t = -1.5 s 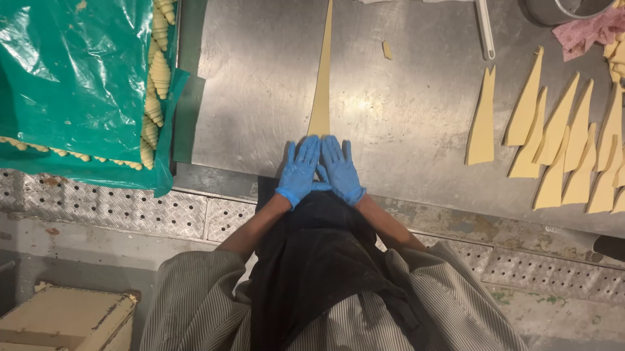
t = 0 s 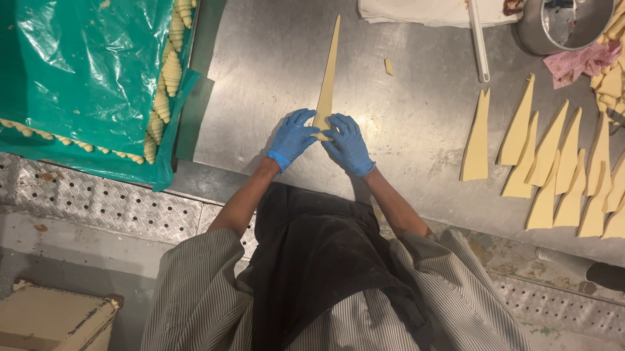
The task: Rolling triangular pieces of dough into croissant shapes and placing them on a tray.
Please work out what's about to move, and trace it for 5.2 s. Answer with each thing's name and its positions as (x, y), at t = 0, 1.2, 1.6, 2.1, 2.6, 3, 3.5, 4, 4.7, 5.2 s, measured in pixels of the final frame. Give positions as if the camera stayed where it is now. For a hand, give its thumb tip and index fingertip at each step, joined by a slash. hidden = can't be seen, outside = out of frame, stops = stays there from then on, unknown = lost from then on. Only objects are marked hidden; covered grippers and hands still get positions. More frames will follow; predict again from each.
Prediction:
dough triangle rolled into a croissant: (323, 109) (328, 116) (351, 134) (380, 160) (400, 173) (407, 177) stops
left hand: (315, 140)/(318, 133) (332, 123)/(330, 107) (338, 129)/(349, 120) (373, 167)/(382, 135) (393, 182)/(404, 155) (395, 179)/(407, 159) (398, 181)/(410, 160) (401, 182)/(415, 161) (404, 188)/(419, 165) (402, 188)/(414, 165)
right hand: (322, 145)/(325, 131) (330, 131)/(353, 96) (352, 138)/(349, 101) (382, 173)/(388, 110) (406, 189)/(417, 125) (411, 193)/(424, 132) (416, 195)/(429, 134) (418, 194)/(431, 136) (420, 193)/(435, 137) (420, 189)/(433, 136)

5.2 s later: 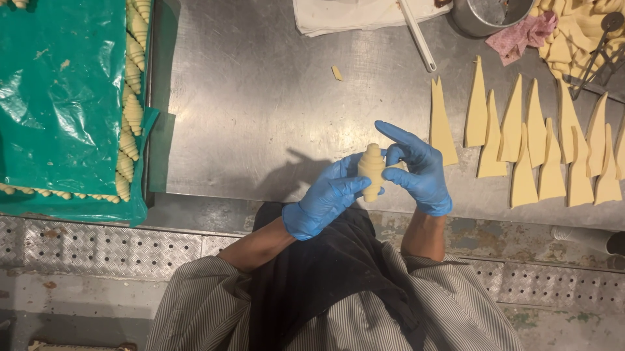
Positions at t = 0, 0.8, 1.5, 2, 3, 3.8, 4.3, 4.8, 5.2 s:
dough triangle rolled into a croissant: (371, 172) (372, 170) (374, 173) (373, 172) (307, 154) outside hidden hidden hidden
dough triangle rolled into a croissant: (442, 134) (442, 134) (442, 134) (442, 134) (442, 134) (442, 134) (442, 134) (442, 134) (470, 167)
flat dough triangle: (443, 132) (443, 132) (443, 132) (443, 132) (443, 132) (443, 132) (443, 132) (443, 132) (470, 165)
left hand: (366, 179)/(376, 156) (367, 181)/(377, 155) (364, 178)/(372, 156) (367, 182)/(371, 154) (305, 161)/(306, 146) (79, 26)/(49, 9) (54, 28)/(29, 10) unknown
right hand: (381, 176)/(384, 126) (381, 175)/(390, 126) (385, 173)/(394, 126) (384, 169)/(392, 126) (314, 146)/(312, 120) (319, 124)/(321, 116) (329, 128)/(329, 120) (446, 199)/(447, 200) (458, 186)/(454, 189)

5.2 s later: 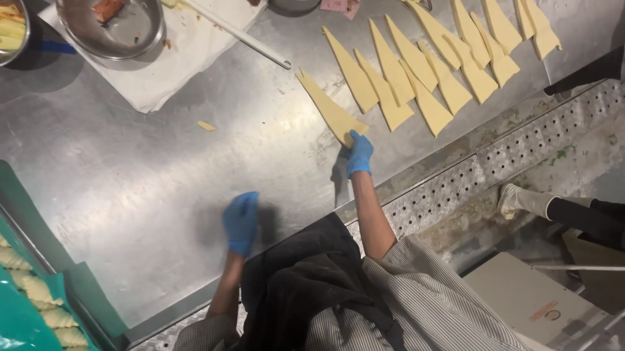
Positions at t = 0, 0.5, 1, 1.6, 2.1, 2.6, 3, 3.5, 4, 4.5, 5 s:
dough triangle rolled into a croissant: (337, 117) (318, 142) (275, 192) (249, 198) (222, 212) (214, 239) (216, 261) (209, 252) (193, 242) (177, 225) (179, 228)
flat dough triangle: (337, 115) (321, 140) (284, 195) (260, 200) (350, 108) (351, 122) (345, 118) stops
left hand: (252, 197)/(252, 194) (322, 151)/(313, 146) (278, 188)/(276, 181) (251, 203)/(251, 204) (208, 225)/(214, 222) (211, 254)/(208, 248) (225, 268)/(220, 264) (257, 279)/(244, 274) (266, 255)/(233, 242) (264, 252)/(231, 240) (264, 253)/(228, 240)
right hand: (354, 130)/(354, 135) (322, 156)/(320, 141) (289, 183)/(281, 178) (266, 197)/(263, 178) (368, 116)/(368, 99) (332, 143)/(336, 142) (217, 221)/(209, 235) (191, 224)/(189, 226) (174, 202)/(172, 208) (119, 141)/(118, 151) (119, 125)/(118, 133)

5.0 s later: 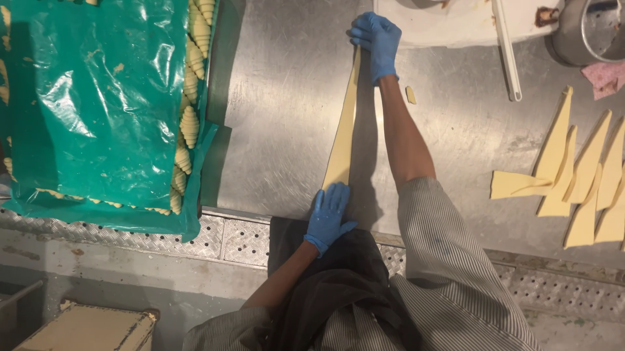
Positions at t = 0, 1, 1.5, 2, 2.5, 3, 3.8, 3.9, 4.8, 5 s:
dough triangle rolled into a croissant: (341, 151) (348, 171) (349, 167) (354, 154) (362, 141) (363, 136) stops
left hand: (355, 222)/(343, 186) (341, 256)/(338, 209) (343, 250)/(340, 204) (349, 234)/(346, 188) (354, 218)/(353, 170) (352, 210)/(355, 162) (356, 206)/(358, 160) (356, 203)/(358, 157) (351, 162)/(357, 153) (352, 162)/(356, 151)
right hand: (372, 16)/(363, 22) (333, 232)/(344, 209) (334, 224)/(346, 203) (340, 209)/(352, 186) (345, 191)/(358, 167) (346, 185)/(360, 163) (349, 184)/(360, 161) (351, 180)/(362, 157) (358, 170)/(363, 158) (359, 168)/(364, 155)

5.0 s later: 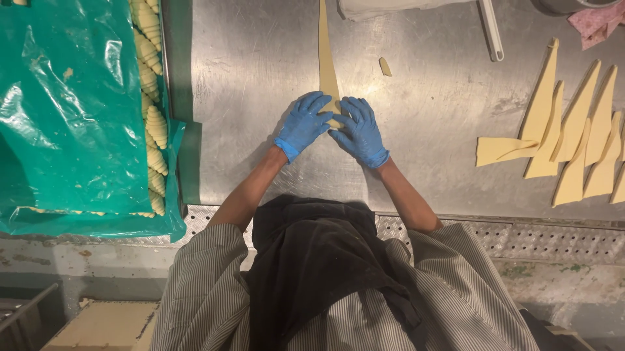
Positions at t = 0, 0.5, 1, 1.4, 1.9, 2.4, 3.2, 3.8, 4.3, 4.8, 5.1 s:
dough triangle rolled into a croissant: (330, 98) (336, 90) (365, 128) (390, 152) (413, 166) (421, 173) (397, 163) (388, 163) stops
left hand: (326, 128)/(330, 117) (334, 112)/(349, 90) (353, 119)/(365, 110) (377, 144)/(388, 134) (398, 160)/(412, 153) (407, 167)/(418, 156) (385, 169)/(396, 145) (382, 172)/(392, 145) (385, 175)/(398, 148) (385, 174)/(398, 145) (385, 174)/(398, 143)
right hand: (332, 132)/(335, 117) (340, 115)/(349, 93) (366, 130)/(369, 88) (397, 157)/(402, 108) (420, 179)/(427, 127) (428, 186)/(442, 134) (399, 180)/(405, 121) (397, 177)/(402, 117) (399, 171)/(402, 118) stops

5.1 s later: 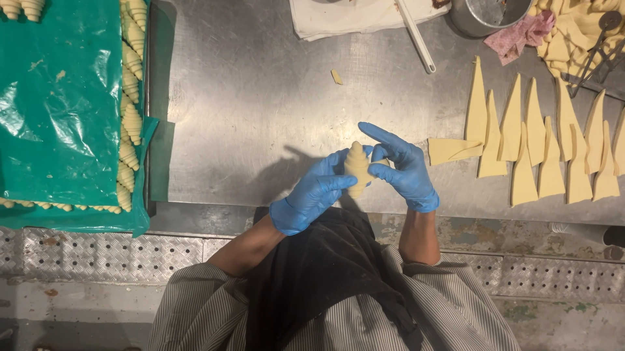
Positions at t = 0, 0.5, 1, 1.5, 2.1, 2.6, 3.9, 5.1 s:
dough triangle rolled into a croissant: (356, 170) (357, 167) (358, 166) (360, 167) (361, 164) (357, 162) (53, 37) hidden
left hand: (352, 178)/(362, 152) (352, 175)/(361, 151) (350, 173)/(359, 150) (353, 175)/(361, 151) (353, 171)/(361, 147) (353, 174)/(358, 145) (76, 43)/(47, 31) (128, 47)/(112, 40)
right hand: (365, 173)/(366, 129) (367, 173)/(370, 128) (369, 171)/(374, 127) (369, 171)/(375, 125) (372, 167)/(381, 121) (368, 164)/(376, 120) (324, 119)/(330, 96) (422, 154)/(461, 153)

